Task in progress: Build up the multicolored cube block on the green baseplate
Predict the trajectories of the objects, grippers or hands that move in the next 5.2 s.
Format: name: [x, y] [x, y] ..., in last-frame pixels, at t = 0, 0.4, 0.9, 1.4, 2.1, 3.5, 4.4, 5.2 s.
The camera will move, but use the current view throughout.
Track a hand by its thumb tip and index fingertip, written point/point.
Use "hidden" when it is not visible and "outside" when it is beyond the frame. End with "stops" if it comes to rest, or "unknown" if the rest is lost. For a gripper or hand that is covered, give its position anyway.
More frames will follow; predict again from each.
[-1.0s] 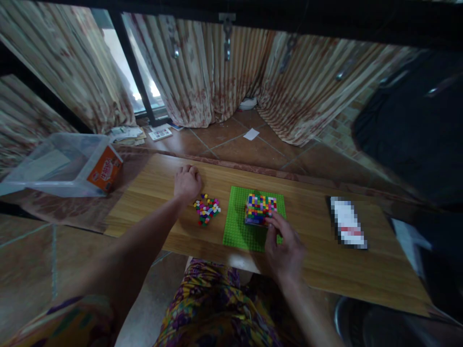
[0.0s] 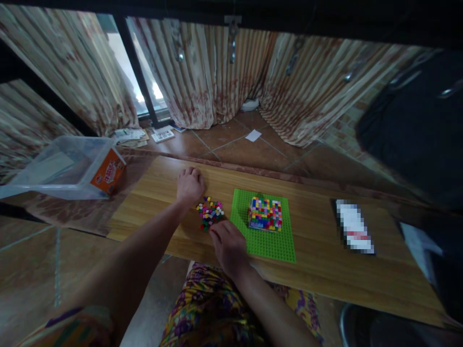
small toy brick: [211, 228] [253, 235] [276, 222] [277, 222] [277, 222] hidden hidden hidden
small dark toy brick: hidden hidden hidden hidden hidden hidden [219, 239] [282, 231]
right hand: [213, 231]/[209, 233] [256, 240]/[251, 236] [279, 227]/[274, 222] [280, 227]/[277, 223] [281, 229]/[276, 221] [231, 243]/[223, 241] [221, 242]/[217, 241] [287, 237]/[280, 231]

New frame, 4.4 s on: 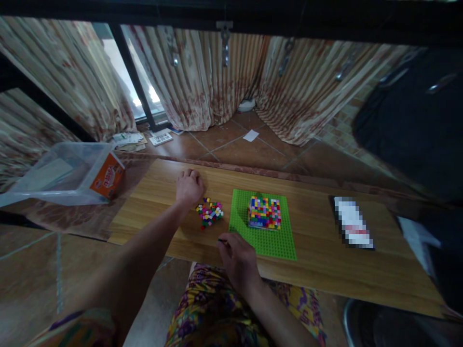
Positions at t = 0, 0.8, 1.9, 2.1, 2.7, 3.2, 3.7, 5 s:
small dark toy brick: [219, 239] [282, 229] [277, 221] [283, 222] [281, 221] [277, 221] hidden hidden
small red toy brick: [203, 228] [203, 228] [203, 228] [203, 228] [203, 228] [203, 228] [203, 228] [209, 241]
right hand: [221, 242]/[217, 242] [286, 235]/[279, 229] [281, 225]/[278, 221] [288, 226]/[285, 222] [286, 229]/[281, 219] [282, 232]/[276, 220] [248, 240]/[240, 234] [212, 244]/[207, 244]

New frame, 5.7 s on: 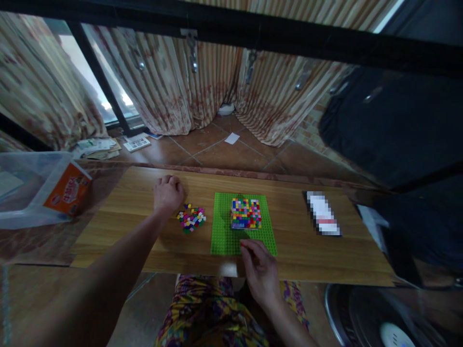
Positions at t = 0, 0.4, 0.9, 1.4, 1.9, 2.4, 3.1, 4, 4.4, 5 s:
small red toy brick: [241, 242] [258, 236] [266, 234] [266, 234] [263, 236] [262, 236] [261, 224] [260, 222] [260, 216] [260, 216]
right hand: [244, 248]/[238, 244] [261, 243]/[257, 238] [269, 241]/[265, 236] [269, 242]/[266, 235] [266, 241]/[262, 238] [265, 241]/[261, 238] [264, 226]/[260, 223] [263, 223]/[263, 219] [262, 216]/[261, 215] [268, 216]/[265, 216]

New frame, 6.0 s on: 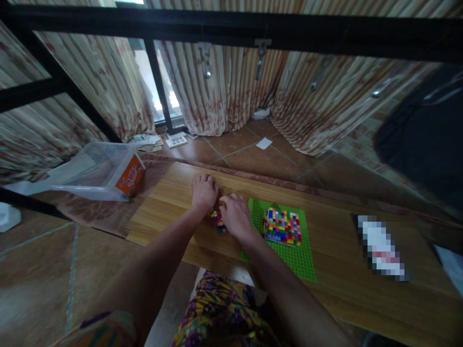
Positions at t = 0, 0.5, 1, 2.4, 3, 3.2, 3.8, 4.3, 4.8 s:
small white toy brick: hidden hidden [231, 227] [269, 233] [269, 233] [269, 233] [269, 232] hidden hidden
right hand: [223, 206]/[219, 204] [226, 211]/[222, 212] [234, 231]/[227, 227] [274, 236]/[270, 233] [274, 237]/[270, 235] [274, 238]/[269, 235] [274, 238]/[269, 235] [282, 235]/[278, 228] [262, 244]/[255, 238]

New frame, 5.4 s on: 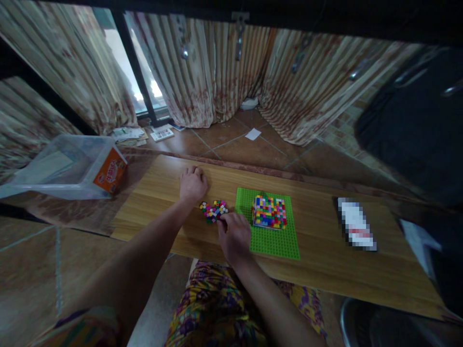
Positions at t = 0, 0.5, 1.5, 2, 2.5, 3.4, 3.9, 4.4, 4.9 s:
small green toy brick: [218, 219] [237, 237] [263, 227] [261, 223] [259, 221] [262, 221] [261, 221] [261, 222] hidden
right hand: [221, 220]/[219, 221] [239, 239]/[233, 238] [267, 230]/[262, 228] [265, 226]/[262, 224] [262, 224]/[260, 222] [268, 229]/[260, 221] [267, 229]/[258, 222] [266, 228]/[257, 222] [239, 234]/[231, 230]

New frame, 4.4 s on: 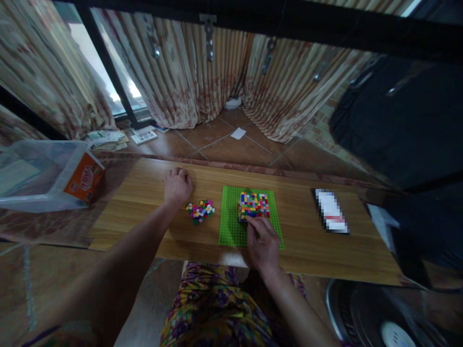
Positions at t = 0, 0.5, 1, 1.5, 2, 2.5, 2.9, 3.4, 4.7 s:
small blue toy brick: hidden hidden [207, 216] [212, 227] [252, 218] [249, 215] [252, 218] [249, 218] hidden
right hand: [251, 223]/[243, 218] [225, 232]/[218, 228] [211, 218]/[205, 217] [216, 229]/[211, 229] [254, 223]/[251, 219] [253, 219]/[248, 215] [256, 222]/[250, 218] [255, 223]/[247, 218] [201, 227]/[197, 226]

